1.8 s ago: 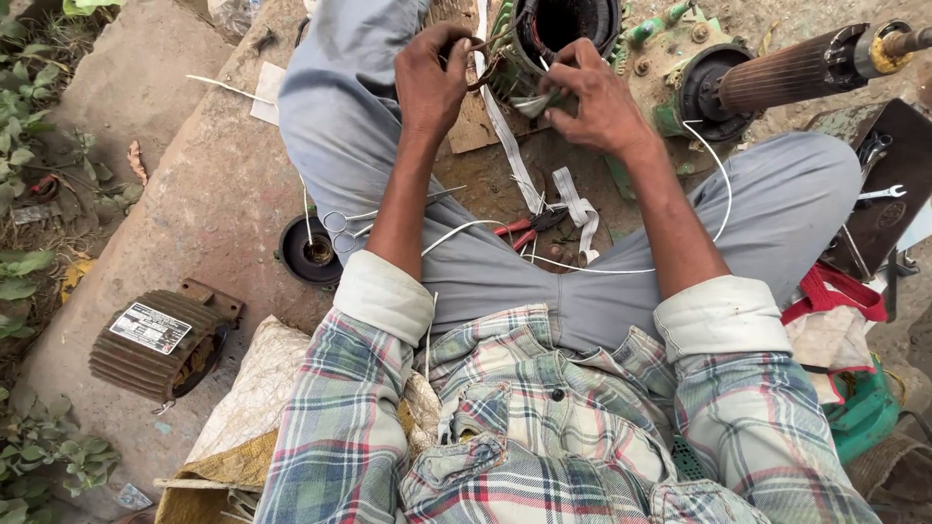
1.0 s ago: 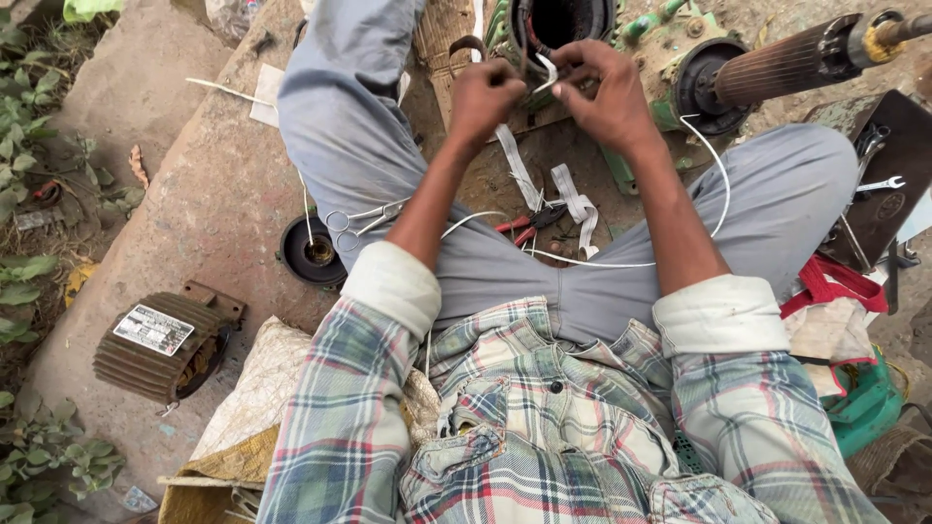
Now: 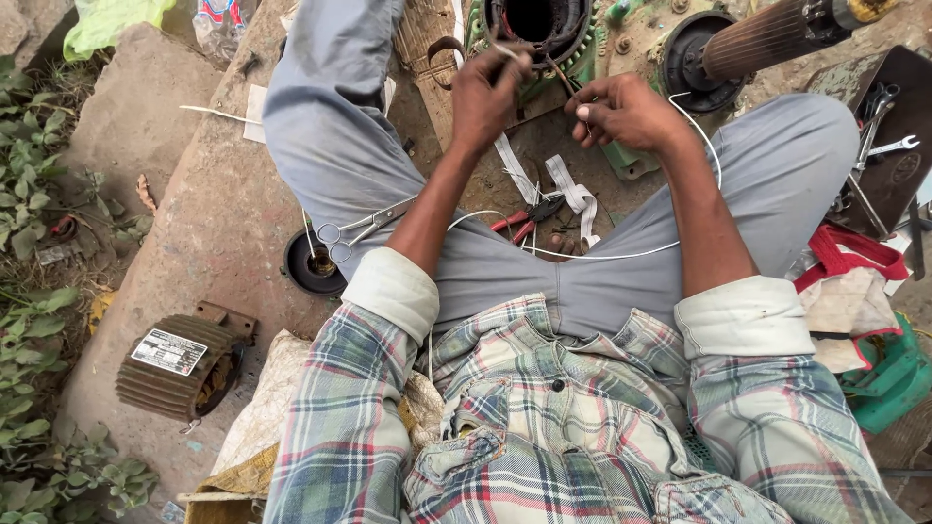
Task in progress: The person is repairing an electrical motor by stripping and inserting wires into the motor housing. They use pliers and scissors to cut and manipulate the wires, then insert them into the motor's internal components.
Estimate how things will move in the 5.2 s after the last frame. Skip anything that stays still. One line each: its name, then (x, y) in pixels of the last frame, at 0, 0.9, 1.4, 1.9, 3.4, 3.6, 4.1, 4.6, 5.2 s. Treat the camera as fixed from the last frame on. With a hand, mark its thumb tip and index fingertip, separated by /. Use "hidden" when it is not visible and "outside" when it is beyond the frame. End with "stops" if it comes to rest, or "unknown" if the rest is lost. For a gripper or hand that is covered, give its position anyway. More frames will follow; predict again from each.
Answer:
metal scissors: (370, 223) (370, 223) (382, 214) (504, 127) (554, 125) (558, 115) (561, 102) (566, 113) (563, 100)
twisted copper lead wires: (564, 79) (597, 97) (586, 77) (581, 58) (589, 58) (587, 48) (586, 39) (586, 43) (578, 33)
short white-sleeved lead wire: (505, 51) (520, 3) outside stops
left hand: (531, 51)/(535, 42) (396, 185)/(394, 159) (395, 232)/(380, 233) (552, 167)/(563, 137) (567, 193)/(560, 89) (570, 185)/(561, 83) (563, 176)/(558, 73) (574, 183)/(560, 82) (562, 168)/(551, 69)
right hand: (576, 104)/(567, 106) (605, 90)/(593, 111) (593, 105)/(607, 108) (593, 103)/(583, 99) (582, 115)/(578, 109) (582, 113)/(575, 103) (582, 113)/(571, 91) (591, 99)/(581, 92) (584, 98)/(576, 70)

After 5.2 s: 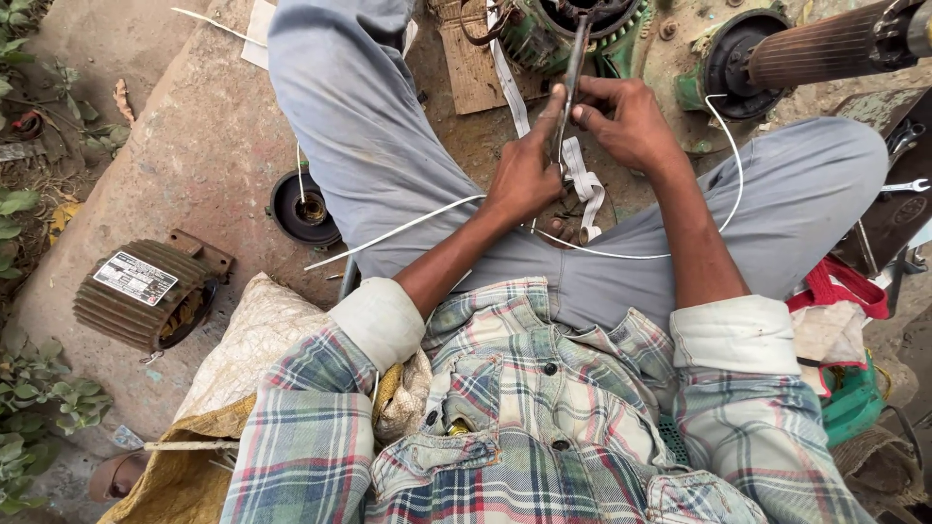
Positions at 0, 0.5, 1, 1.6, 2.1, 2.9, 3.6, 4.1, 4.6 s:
metal scissors: (568, 96) (554, 90) (565, 91) (572, 90) (574, 83) (576, 72) (553, 63) (591, 50) (583, 65)
twisted copper lead wires: (580, 55) (588, 61) (586, 52) (583, 58) (588, 46) (588, 39) (595, 45) (598, 60) (597, 69)
left hand: (546, 171)/(551, 82) (563, 166)/(540, 70) (568, 168)/(551, 73) (556, 167)/(559, 71) (551, 162)/(561, 70) (550, 149)/(562, 55) (554, 149)/(531, 52) (583, 114)/(579, 75) (594, 127)/(576, 92)
right hand: (575, 114)/(573, 87) (589, 83)/(589, 82) (598, 72)/(590, 63) (580, 83)/(569, 65) (582, 81)/(571, 63) (586, 80)/(584, 62) (597, 75)/(590, 63) (593, 66)/(583, 67) (595, 98)/(592, 81)

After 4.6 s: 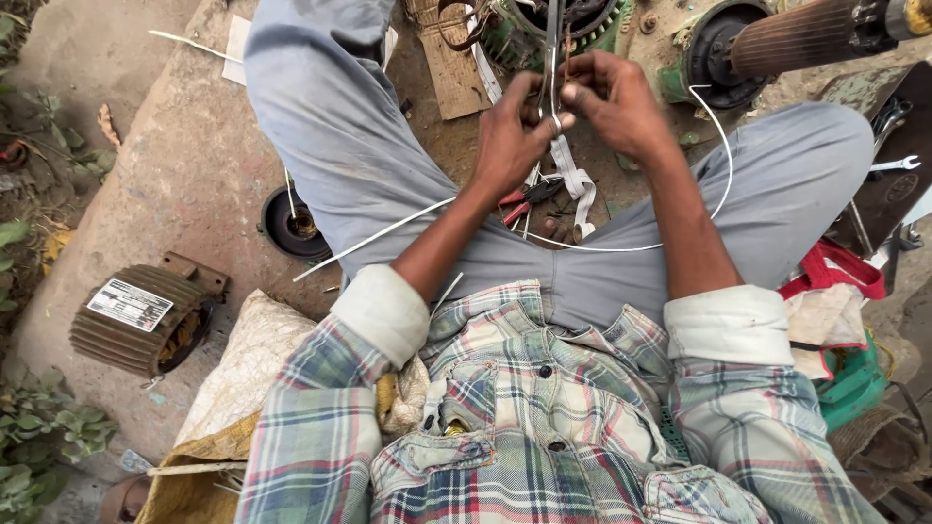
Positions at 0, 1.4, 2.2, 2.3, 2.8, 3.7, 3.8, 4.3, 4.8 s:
metal scissors: (553, 58) (569, 105) (543, 82) (536, 84) (540, 82) (562, 114) (565, 109) (568, 112) (571, 99)
twisted copper lead wires: (566, 61) (574, 90) (566, 89) (561, 90) (564, 93) (571, 75) (569, 74) (574, 79) (579, 78)
left hand: (568, 120)/(549, 86) (555, 177)/(550, 96) (560, 124)/(549, 89) (554, 126)/(545, 93) (550, 129)/(543, 98) (576, 172)/(548, 102) (576, 171)/(549, 99) (571, 177)/(559, 104) (565, 168)/(560, 88)
right hand: (568, 90)/(564, 74) (575, 116)/(562, 88) (596, 73)/(591, 76) (629, 61)/(624, 64) (573, 82)/(572, 85) (572, 79)/(565, 65) (573, 79)/(566, 65) (577, 88)/(572, 70) (583, 84)/(576, 68)

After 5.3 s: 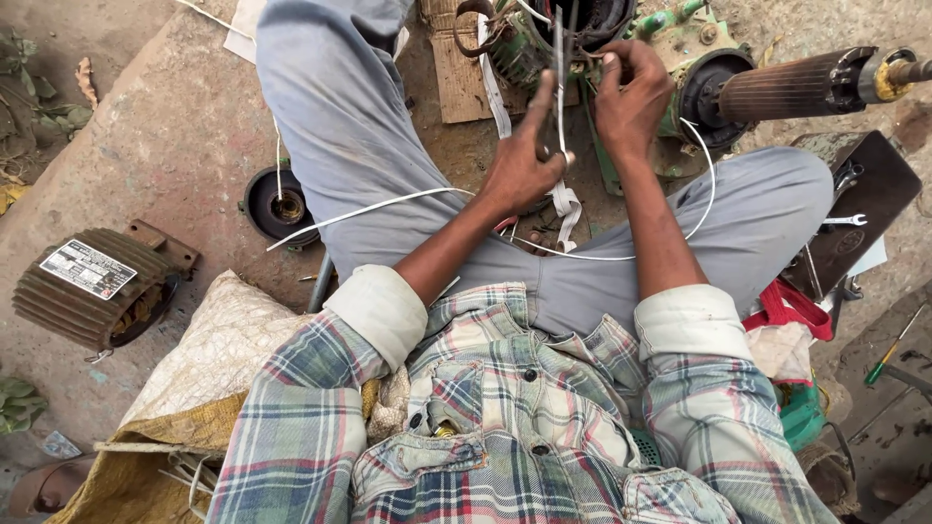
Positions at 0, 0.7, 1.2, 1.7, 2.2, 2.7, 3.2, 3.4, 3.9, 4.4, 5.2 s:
metal scissors: (561, 87) (583, 117) (589, 107) (586, 104) (534, 97) (550, 131) (557, 117) (559, 109) stops
twisted copper lead wires: (591, 57) (593, 51) (584, 51) (591, 55) (577, 88) (575, 73) stops
left hand: (565, 160)/(536, 72) (586, 176)/(573, 115) (601, 154)/(581, 108) (597, 160)/(576, 106) (546, 162)/(522, 102) (558, 192)/(534, 115) (559, 187)/(543, 104) (547, 178)/(542, 95) (543, 175)/(548, 90) (548, 166)/(552, 80) (542, 177)/(549, 95)
right hand: (612, 51)/(604, 52) (602, 46)/(603, 44) (597, 47)/(590, 46) (603, 52)/(597, 54) (612, 100)/(608, 85) (578, 94)/(586, 85) (571, 97)/(559, 81) (570, 98)/(556, 88) (572, 103)/(562, 85) (568, 104)/(557, 87) (576, 87)/(568, 81)

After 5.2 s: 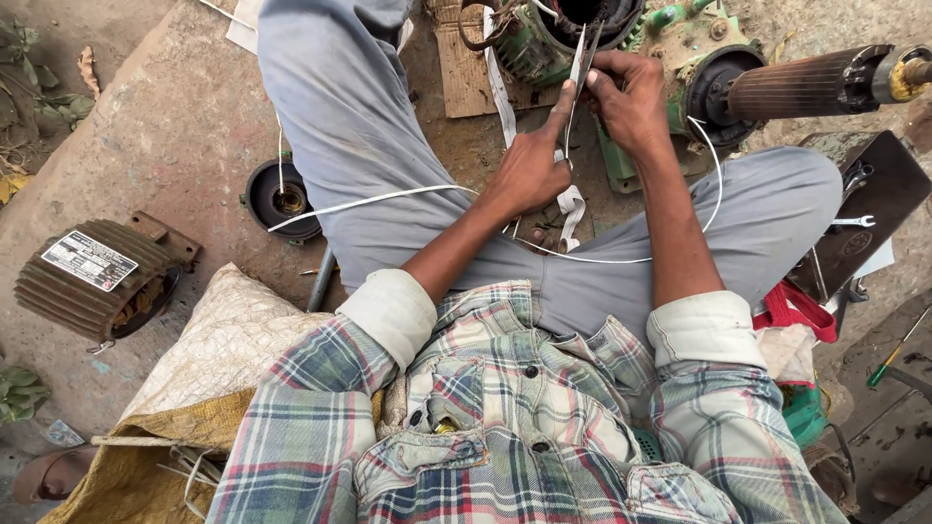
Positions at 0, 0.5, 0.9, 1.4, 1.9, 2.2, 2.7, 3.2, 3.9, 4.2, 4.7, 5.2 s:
metal scissors: (575, 93) (573, 95) (575, 55) (570, 32) (590, 116) (587, 97) (589, 95) (525, 95) (526, 130) (499, 132) (485, 141) (470, 151)
long white wire: (575, 259) (575, 259) (575, 259) (575, 259) (575, 259) (575, 259) (575, 259) (575, 259) (575, 259) (558, 235) (556, 237) (536, 233)
twisted copper lead wires: (590, 64) (589, 66) (588, 60) (590, 47) (600, 47) (600, 46) (597, 45) (572, 83) (560, 63) (590, 60) (569, 51) (553, 53)
left hand: (551, 172)/(560, 84) (547, 170)/(561, 88) (571, 121)/(565, 73) (546, 75)/(556, 40) (596, 171)/(576, 103) (589, 155)/(575, 91) (593, 152)/(575, 90) (530, 167)/(511, 90) (514, 200)/(523, 144) (493, 178)/(494, 163) (520, 144)/(512, 139) (551, 67)/(555, 50)
right hand: (590, 76)/(581, 69) (591, 74)/(582, 66) (598, 67)/(597, 62) (599, 42)/(605, 45) (610, 38)/(617, 41) (607, 40)/(616, 46) (603, 42)/(611, 50) (585, 74)/(610, 73) (555, 77)/(557, 71) (620, 43)/(609, 44) (569, 73)/(566, 71) (568, 37)/(583, 35)

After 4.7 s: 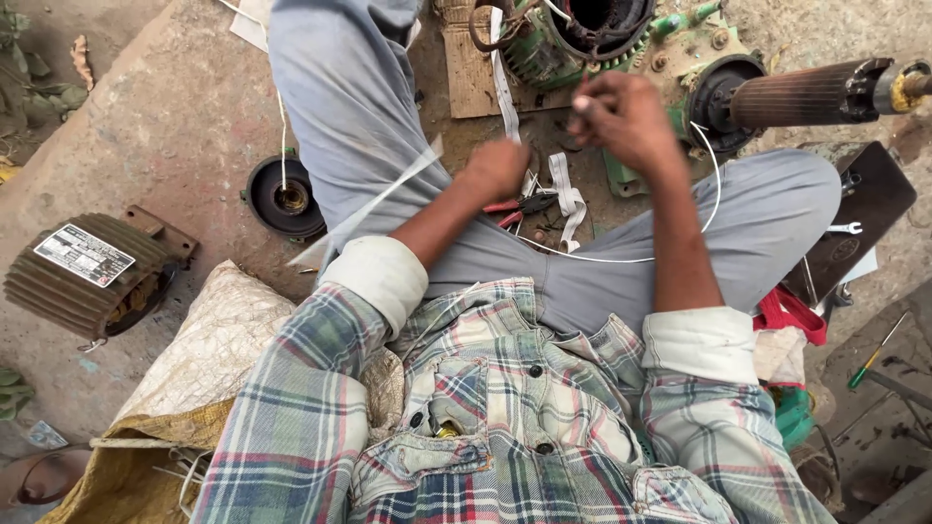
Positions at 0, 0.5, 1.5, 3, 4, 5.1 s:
metal scissors: (499, 168) (484, 182) stops
twisted copper lead wires: (585, 79) (570, 81) (547, 91) (550, 100) (563, 104) hidden
left hand: (531, 163)/(523, 157) (569, 95)/(572, 78) (532, 112)/(534, 100) (552, 98)/(546, 96) (566, 120)/(554, 112) (543, 148)/(539, 132)
right hand: (584, 99)/(581, 97) (585, 65)/(599, 64) (563, 79)/(563, 69) (570, 97)/(564, 90) (569, 103)/(564, 89) (572, 148)/(569, 128)

